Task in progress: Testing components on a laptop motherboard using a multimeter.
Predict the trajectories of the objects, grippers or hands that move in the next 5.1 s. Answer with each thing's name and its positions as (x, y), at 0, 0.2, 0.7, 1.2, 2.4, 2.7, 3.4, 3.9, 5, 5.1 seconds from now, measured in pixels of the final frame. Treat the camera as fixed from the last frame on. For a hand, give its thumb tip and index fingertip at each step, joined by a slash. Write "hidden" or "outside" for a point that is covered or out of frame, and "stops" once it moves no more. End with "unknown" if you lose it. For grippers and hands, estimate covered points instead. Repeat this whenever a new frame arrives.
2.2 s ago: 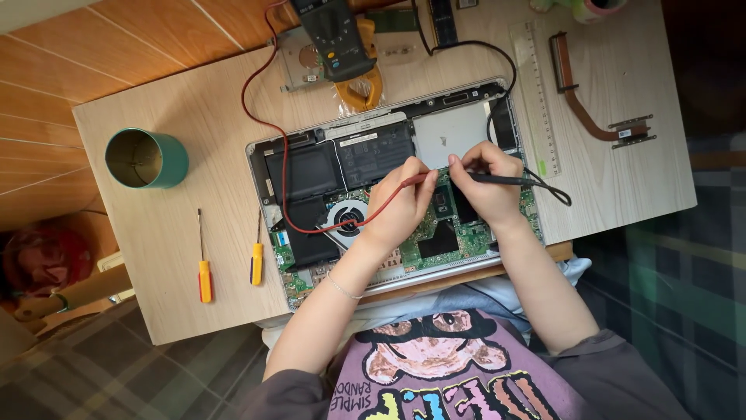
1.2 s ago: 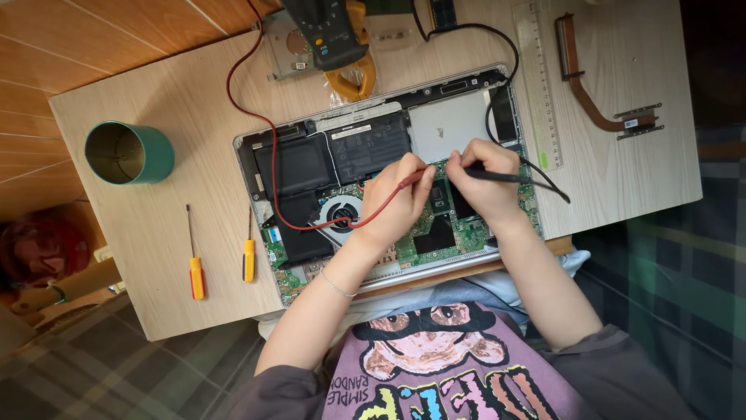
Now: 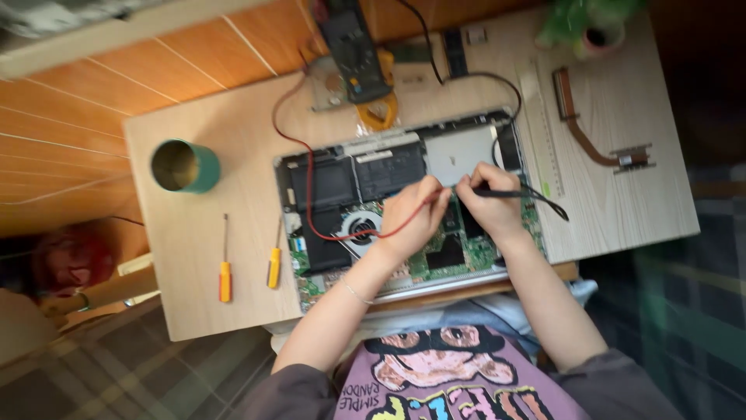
red multimeter probe: (432, 197) (434, 197) (435, 200) (366, 193) (371, 205) (380, 212) (376, 208) (377, 203) (383, 195) (382, 196)
black multimeter probe: (495, 192) (496, 192) (493, 193) (522, 190) (481, 200) (485, 201) (473, 201) (463, 199) (454, 194) (457, 193)
left hand: (449, 192)/(436, 193) (449, 193)/(434, 194) (451, 197)/(435, 198) (395, 191)/(391, 187) (396, 200)/(384, 200) (404, 211)/(388, 211) (404, 204)/(392, 204) (403, 200)/(390, 202) stops
right hand: (462, 177)/(476, 189) (461, 177)/(476, 189) (456, 179)/(471, 189) (474, 177)/(488, 188) (438, 183)/(452, 193) (441, 184)/(454, 192) (427, 192)/(438, 193) (419, 194)/(434, 197) stops

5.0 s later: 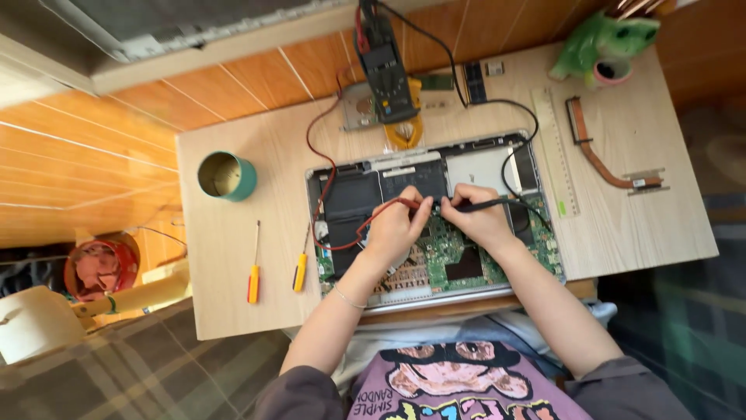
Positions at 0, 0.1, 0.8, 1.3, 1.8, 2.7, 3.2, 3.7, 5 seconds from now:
red multimeter probe: (410, 203) (410, 204) (410, 209) (413, 205) (413, 209) (415, 204) (411, 207) (438, 217) (453, 215)
black multimeter probe: (476, 207) (478, 206) (475, 207) (473, 205) (472, 204) (471, 204) (552, 201) (643, 202) (604, 241)
left hand: (431, 202)/(419, 207) (430, 204)/(417, 209) (431, 206)/(417, 212) (433, 202)/(419, 208) (433, 205)/(419, 210) (435, 204)/(420, 209) (436, 205)/(425, 202) (460, 216)/(458, 205) (475, 221)/(473, 212)
right hand: (442, 202)/(457, 206) (442, 203)/(457, 208) (439, 204)/(454, 211) (439, 201)/(455, 206) (438, 201)/(453, 204) (435, 202)/(451, 203) (501, 191)/(510, 197) (584, 179)/(597, 182) (556, 222)/(560, 221)

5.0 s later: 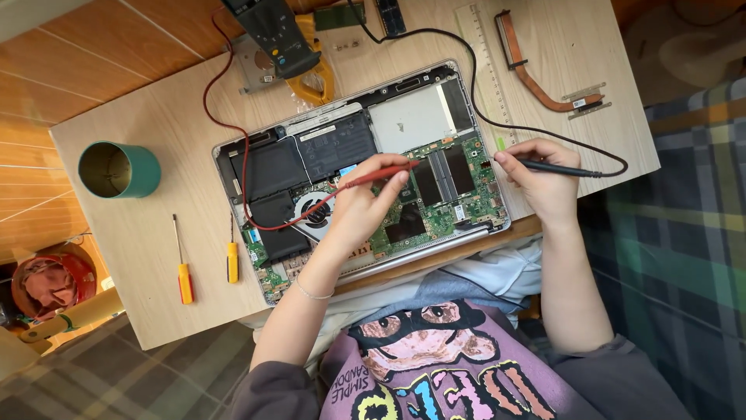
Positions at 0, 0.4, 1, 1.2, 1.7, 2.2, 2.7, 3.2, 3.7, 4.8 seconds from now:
red multimeter probe: (382, 173) (390, 139) (392, 169) (393, 172) (391, 173) (393, 176) (394, 176) (396, 172) (394, 175) (397, 178)
black multimeter probe: (550, 168) (510, 132) (499, 157) (488, 155) (482, 145) (480, 167) (472, 157) (472, 160) (460, 149) (466, 150)
left hand: (407, 176)/(405, 164) (416, 137)/(411, 138) (410, 158)/(396, 158) (410, 161)/(398, 162) stops
right hand: (500, 156)/(504, 154) (462, 122)/(484, 129) (456, 140)/(460, 141) (463, 132)/(456, 137) (489, 136)/(459, 126) (439, 151)/(452, 154) (434, 142)/(451, 145) (432, 140)/(449, 151) (425, 137)/(442, 145) (429, 139)/(447, 149)

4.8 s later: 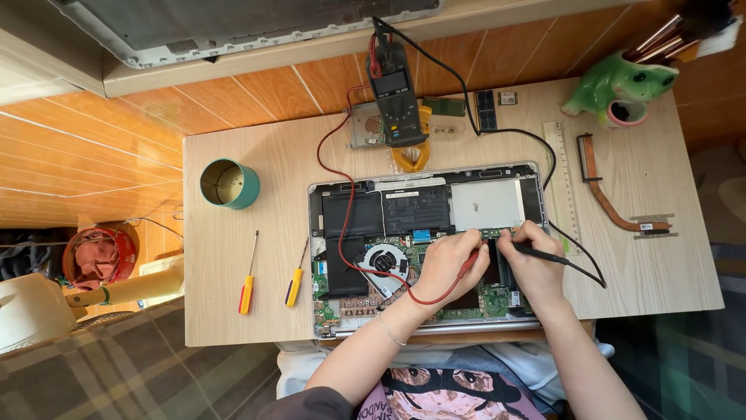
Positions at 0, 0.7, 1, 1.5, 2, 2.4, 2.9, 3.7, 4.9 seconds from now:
red multimeter probe: (470, 261) (470, 263) (472, 249) (476, 237) (478, 247) (485, 248) (487, 245) (485, 245) (470, 232)
black multimeter probe: (536, 252) (537, 254) (548, 238) (581, 253) (565, 264) (559, 256) (552, 255) (555, 252) (606, 276)
left hand: (487, 249)/(475, 249) (489, 249)/(477, 249) (489, 243)/(477, 243) (495, 236)/(490, 235) (496, 239)/(484, 241) (500, 240)/(488, 243) (501, 236)/(487, 241) (502, 235)/(489, 239) (477, 228)/(479, 233)
right hand: (502, 232)/(517, 245) (502, 232)/(518, 244) (507, 225)/(521, 235) (535, 224)/(548, 234) (536, 226)/(546, 245) (530, 225)/(542, 244) (525, 224)/(535, 241) (523, 224)/(537, 239) (574, 250)/(565, 252)

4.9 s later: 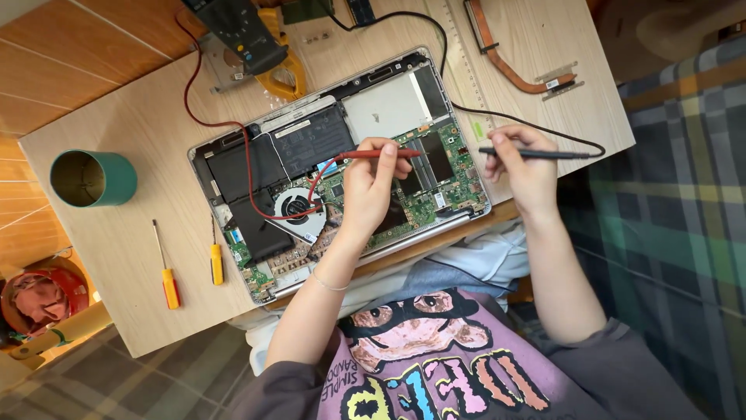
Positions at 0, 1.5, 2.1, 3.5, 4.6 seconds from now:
red multimeter probe: (385, 153) (427, 150) (442, 153) (445, 158) (448, 161)
black multimeter probe: (530, 153) (497, 169) (493, 165) (499, 169) (500, 169)
left hand: (390, 146)/(395, 151) (449, 148)/(435, 146) (453, 151)/(436, 151) stops
right hand: (496, 136)/(488, 142) (466, 148)/(478, 162) (459, 150)/(470, 167) stops

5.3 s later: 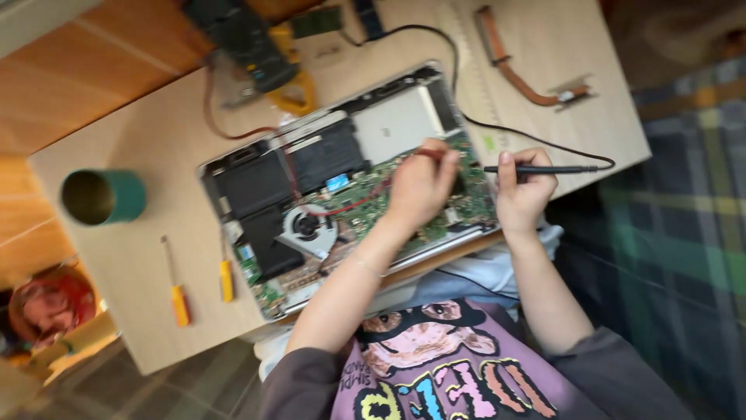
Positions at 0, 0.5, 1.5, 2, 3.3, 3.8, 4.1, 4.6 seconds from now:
red multimeter probe: (427, 154) (432, 151) (426, 149) (421, 146) (469, 85) (489, 88) (485, 97) (486, 105)
black multimeter probe: (534, 169) (544, 151) (527, 161) (523, 159) (520, 155) (520, 154) (524, 156) (527, 156)
left hand: (457, 158)/(448, 158) (451, 148)/(447, 142) (446, 142)/(437, 135) (441, 138)/(432, 141) (480, 108)/(464, 95) (487, 120)/(474, 104) (483, 123)/(480, 94) (488, 129)/(481, 107)
right hand: (497, 153)/(505, 168) (501, 134)/(512, 139) (492, 137)/(507, 153) (489, 137)/(502, 154) (482, 135)/(498, 153) (484, 139)/(498, 152) (488, 140)/(497, 156) (492, 139)/(501, 159)

